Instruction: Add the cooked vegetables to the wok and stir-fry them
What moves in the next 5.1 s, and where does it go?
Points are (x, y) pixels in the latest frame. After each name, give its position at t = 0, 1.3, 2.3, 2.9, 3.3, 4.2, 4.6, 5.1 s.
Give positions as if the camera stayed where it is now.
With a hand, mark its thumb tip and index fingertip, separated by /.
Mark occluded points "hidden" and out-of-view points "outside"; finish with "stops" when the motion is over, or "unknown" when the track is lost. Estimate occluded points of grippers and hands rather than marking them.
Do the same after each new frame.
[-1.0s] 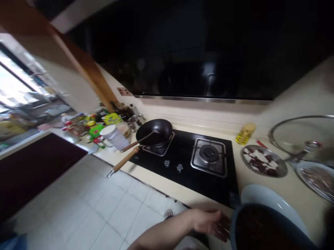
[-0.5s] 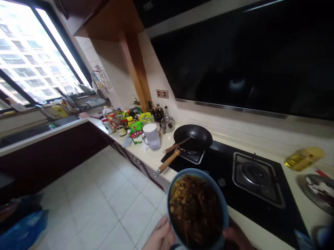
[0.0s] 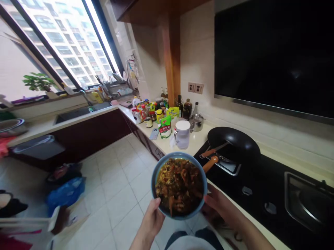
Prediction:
blue ribbed bowl: (179, 186) (223, 133) (227, 134) (231, 134) (233, 135) (234, 137) (232, 132) (234, 127)
metal spatula with wooden handle: (217, 149) (278, 175) (251, 153) (253, 153) (259, 161) (259, 163) (259, 162) (250, 154)
left hand: (160, 198)/(165, 196) (220, 125)/(216, 128) (227, 129)/(223, 128) unknown
right hand: (205, 196)/(198, 183) (297, 195)/(292, 190) (262, 164)/(259, 157) (264, 159)/(258, 154) (273, 172)/(268, 167) (273, 169)/(265, 167) (269, 180)/(264, 171) (265, 172)/(260, 170)

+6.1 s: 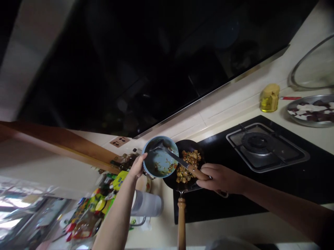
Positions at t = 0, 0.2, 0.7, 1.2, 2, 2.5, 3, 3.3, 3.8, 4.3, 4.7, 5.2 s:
blue ribbed bowl: (162, 158) (160, 160) (161, 158) (159, 153) (162, 149) (159, 151) (156, 150) (154, 149) (147, 161) (127, 211) outside outside
metal spatula with wooden handle: (186, 165) (185, 164) (194, 161) (197, 162) (201, 158) (201, 153) (205, 159) (205, 164) (207, 163) (203, 170) (185, 177) (185, 177)
clear pitcher with white lid: (145, 204) (145, 204) (145, 204) (145, 204) (145, 204) (145, 204) (145, 204) (145, 204) (145, 204) (145, 204) (145, 204) (128, 216)
right hand: (204, 182)/(199, 185) (203, 179)/(198, 181) (207, 176)/(200, 174) (209, 171)/(206, 168) (219, 156)/(215, 155) (212, 161)/(209, 158) (219, 165)/(217, 163) (218, 170)/(216, 168) (221, 181)/(212, 176) (221, 174)/(206, 175) (151, 224)/(152, 216) (124, 219)/(135, 220)

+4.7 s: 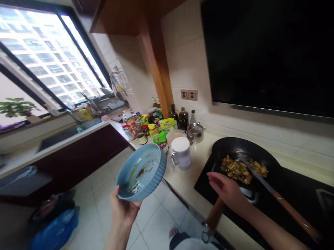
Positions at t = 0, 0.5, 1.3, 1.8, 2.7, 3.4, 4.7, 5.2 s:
blue ribbed bowl: (141, 172) (134, 173) (151, 170) (152, 170) (146, 174) (171, 157) (236, 149) (236, 147)
metal spatula with wooden handle: (270, 190) (270, 190) (270, 190) (270, 190) (270, 190) (272, 191) outside (330, 188)
clear pitcher with white lid: (181, 153) (179, 153) (168, 171) (167, 169) (177, 156) hidden (185, 150) (185, 150)
left hand: (122, 183)/(130, 171) (120, 184)/(126, 184) (139, 177)/(143, 172) (140, 175)/(146, 170) (133, 178)/(136, 179) (161, 159)/(165, 156) (222, 144)/(222, 146) (223, 141)/(221, 142)
right hand: (211, 181)/(208, 175) (176, 152)/(179, 159) (160, 159)/(171, 164) (157, 160)/(167, 164) (183, 146)/(185, 158) (273, 201)/(272, 191) outside outside

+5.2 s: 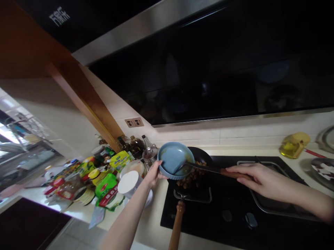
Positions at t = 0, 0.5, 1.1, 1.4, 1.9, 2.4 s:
blue ribbed bowl: (176, 160) (174, 156) (180, 154) (180, 154) (179, 152) (173, 149)
metal spatula with wooden handle: (217, 171) (211, 173) (221, 176) (220, 184) (219, 189) (227, 184)
left hand: (163, 161)/(165, 162) (166, 155)/(164, 152) (174, 157)/(171, 148) (175, 158)/(171, 147) (174, 158)/(168, 145) (166, 151)/(160, 143)
right hand: (238, 178)/(225, 169) (220, 181)/(214, 177) (232, 191)/(225, 183) (231, 197)/(222, 192) (233, 205)/(224, 199) (237, 204)/(226, 197)

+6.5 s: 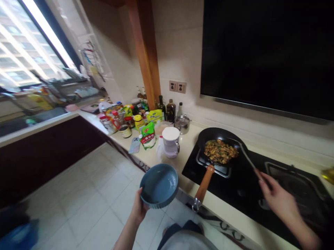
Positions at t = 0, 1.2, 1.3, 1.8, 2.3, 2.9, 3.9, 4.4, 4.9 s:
blue ribbed bowl: (159, 185) (160, 161) (161, 161) (165, 162) stops
metal spatula with wooden handle: (253, 165) (240, 166) (245, 167) (276, 169) (262, 170) (255, 157) (271, 159) (280, 163) (258, 153)
left hand: (147, 187)/(148, 193) (151, 165)/(151, 166) (152, 166)/(152, 165) (161, 183)/(163, 186) (208, 190)/(209, 201) (209, 196)/(209, 198) (212, 196)/(205, 194) (210, 201)/(206, 196) (212, 202)/(207, 198)
right hand: (259, 179)/(258, 173) (191, 144)/(192, 140) (217, 155)/(219, 152) (296, 196)/(286, 184) (279, 188)/(269, 181) (262, 170)/(256, 166) (296, 170)/(281, 163) (302, 175)/(290, 172) (275, 166)/(267, 163)

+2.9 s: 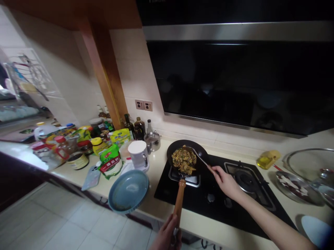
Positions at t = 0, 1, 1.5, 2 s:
metal spatula with wooden handle: (206, 164) (214, 163) (221, 165) (208, 159)
left hand: (176, 215)/(178, 217) (178, 215)/(175, 214) (177, 221)/(176, 216) (178, 222)/(176, 218)
right hand: (214, 173)/(211, 170) (230, 168)/(223, 164) (236, 170)/(231, 170) (222, 167)/(218, 166)

